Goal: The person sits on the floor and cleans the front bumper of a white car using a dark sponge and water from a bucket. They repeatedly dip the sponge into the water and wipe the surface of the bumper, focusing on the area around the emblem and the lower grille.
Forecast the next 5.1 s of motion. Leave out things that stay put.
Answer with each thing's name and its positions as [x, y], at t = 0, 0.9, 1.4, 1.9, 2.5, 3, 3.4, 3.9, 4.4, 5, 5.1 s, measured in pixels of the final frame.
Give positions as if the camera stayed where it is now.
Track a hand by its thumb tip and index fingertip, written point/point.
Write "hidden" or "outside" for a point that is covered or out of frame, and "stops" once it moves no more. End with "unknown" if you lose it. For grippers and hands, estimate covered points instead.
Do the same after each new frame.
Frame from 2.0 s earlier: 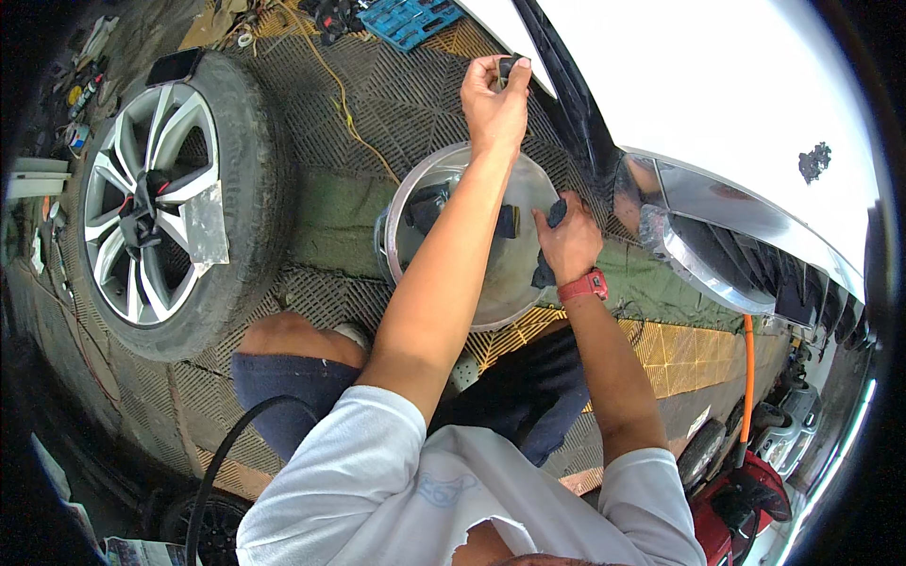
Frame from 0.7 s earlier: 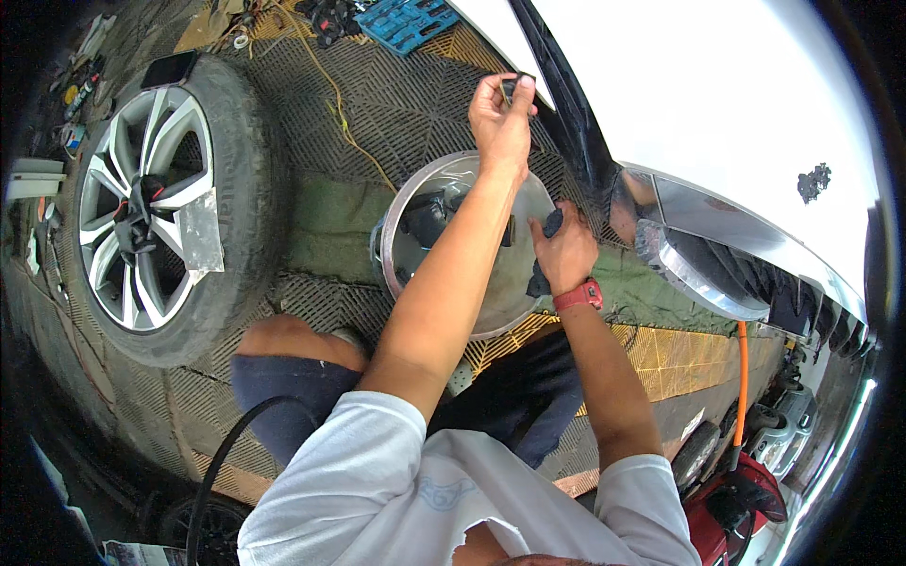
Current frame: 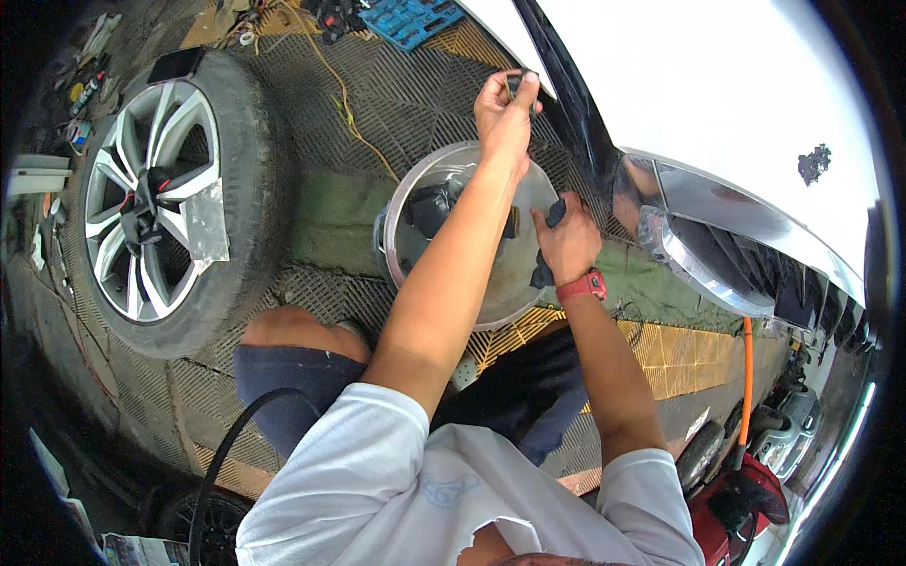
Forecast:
sanding sponge wrapped in sandpaper: [517, 85] [500, 70] [514, 83] [506, 72] [514, 84] [496, 75] [510, 68] [505, 86] [506, 75] [501, 71] [509, 80]
left hand: [533, 73]/[527, 77] [520, 60]/[517, 67] [524, 68]/[521, 74] [524, 62]/[516, 65] [529, 67]/[521, 74] [519, 65]/[510, 68] [528, 60]/[518, 63] [521, 72]/[514, 76] [520, 61]/[519, 69] [526, 67]/[519, 74] [529, 70]/[522, 77]

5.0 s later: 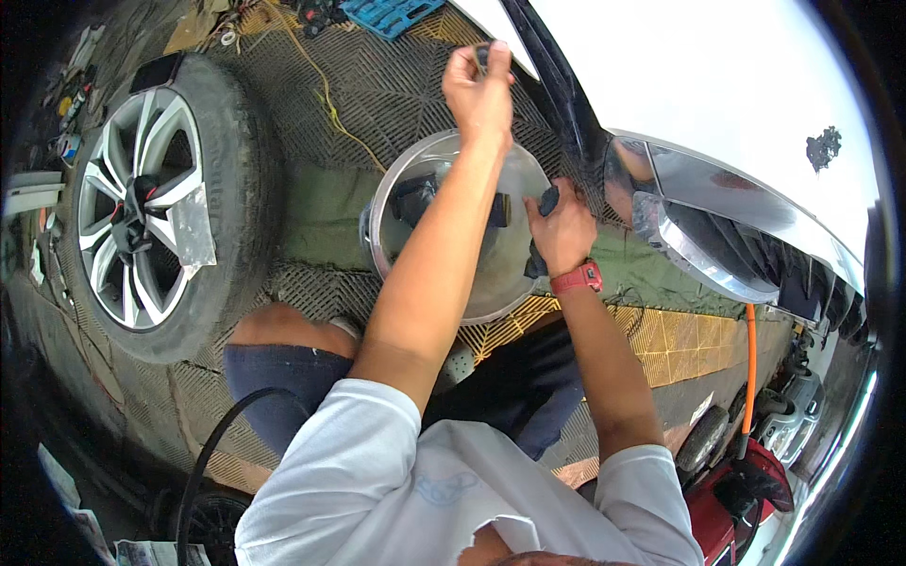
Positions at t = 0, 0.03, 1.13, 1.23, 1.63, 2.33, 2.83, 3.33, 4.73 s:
sanding sponge wrapped in sandpaper: [486, 55] [494, 64] [504, 68] [507, 70] [496, 66] [483, 70] [454, 261] [541, 254] [568, 211]
dark grey cloth: [544, 224] [544, 225] [545, 226] [546, 228] [544, 225] [542, 222] [495, 229] [489, 196] outside
left hand: [512, 50]/[505, 57] [515, 53]/[508, 60] [521, 57]/[512, 59] [523, 57]/[512, 58] [515, 54]/[504, 54] [501, 64]/[489, 64] [467, 231]/[483, 225] [510, 218]/[509, 175] outside
right hand: [532, 201]/[558, 187] [532, 202]/[558, 188] [533, 202]/[559, 185] [532, 203]/[558, 188] [532, 201]/[559, 186] [533, 197]/[557, 183] [542, 181]/[510, 161] [574, 246]/[575, 245] [562, 220]/[585, 204]

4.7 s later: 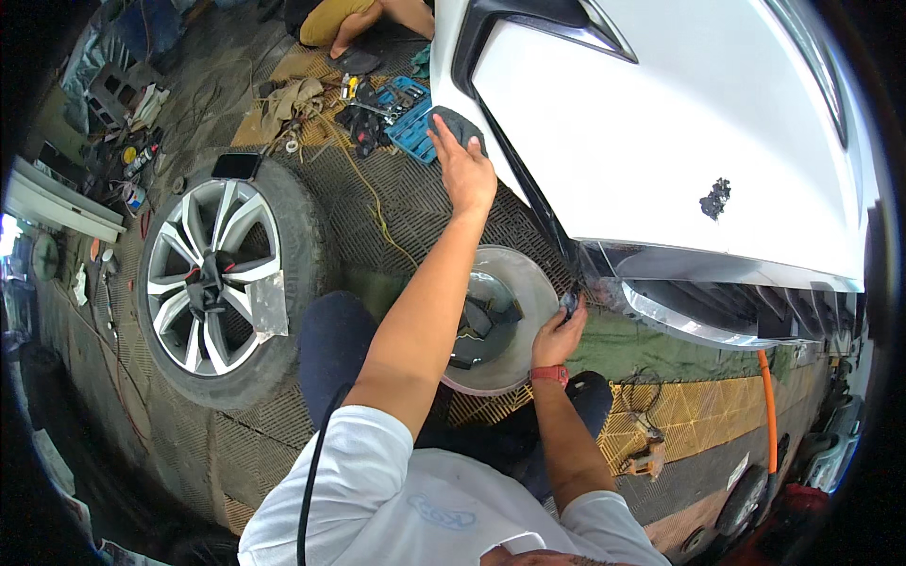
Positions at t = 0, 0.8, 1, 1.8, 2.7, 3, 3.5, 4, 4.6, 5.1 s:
sanding sponge wrapped in sandpaper: [569, 303] [591, 332] [547, 340] [482, 330] [473, 308] [470, 308] [464, 308] [465, 316] [489, 216] [499, 197]
dark grey cloth: [457, 132] [470, 319] [472, 337] [508, 320] [563, 325] [561, 309] stops
left hand: [475, 140]/[430, 118] [478, 306]/[483, 277] [482, 324]/[496, 311] [466, 311]/[495, 311] [470, 306]/[476, 294] [466, 305]/[467, 277] [449, 298]/[461, 272] [429, 316]/[466, 272] [499, 207]/[495, 202] [515, 185]/[505, 188]
right hand: [565, 310]/[583, 295] [583, 336]/[597, 326] [545, 335]/[552, 326] [528, 322]/[516, 306] [552, 319]/[580, 311] [552, 301]/[581, 291] stops

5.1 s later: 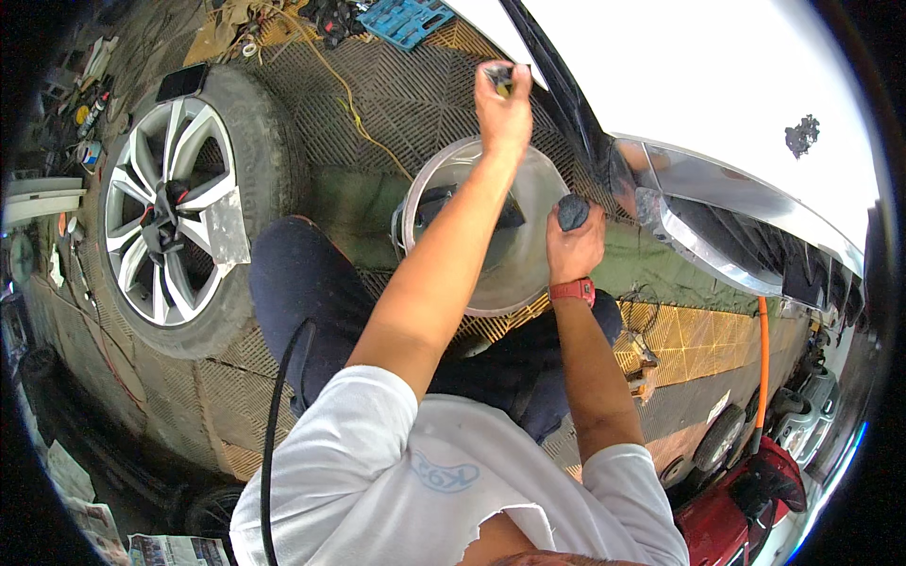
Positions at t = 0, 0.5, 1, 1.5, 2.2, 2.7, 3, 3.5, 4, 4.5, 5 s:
sanding sponge wrapped in sandpaper: [503, 78] [494, 77] [489, 67] [487, 72] [505, 83] [486, 65] [486, 65] [483, 73] [501, 81] [487, 85] [487, 83]
left hand: [523, 65]/[510, 68] [513, 65]/[503, 68] [503, 50]/[498, 56] [504, 54]/[496, 59] [521, 64]/[509, 69] [509, 53]/[490, 58] [518, 59]/[497, 63] [508, 60]/[490, 66] [524, 67]/[508, 73] [512, 74]/[494, 72] [513, 74]/[499, 68]

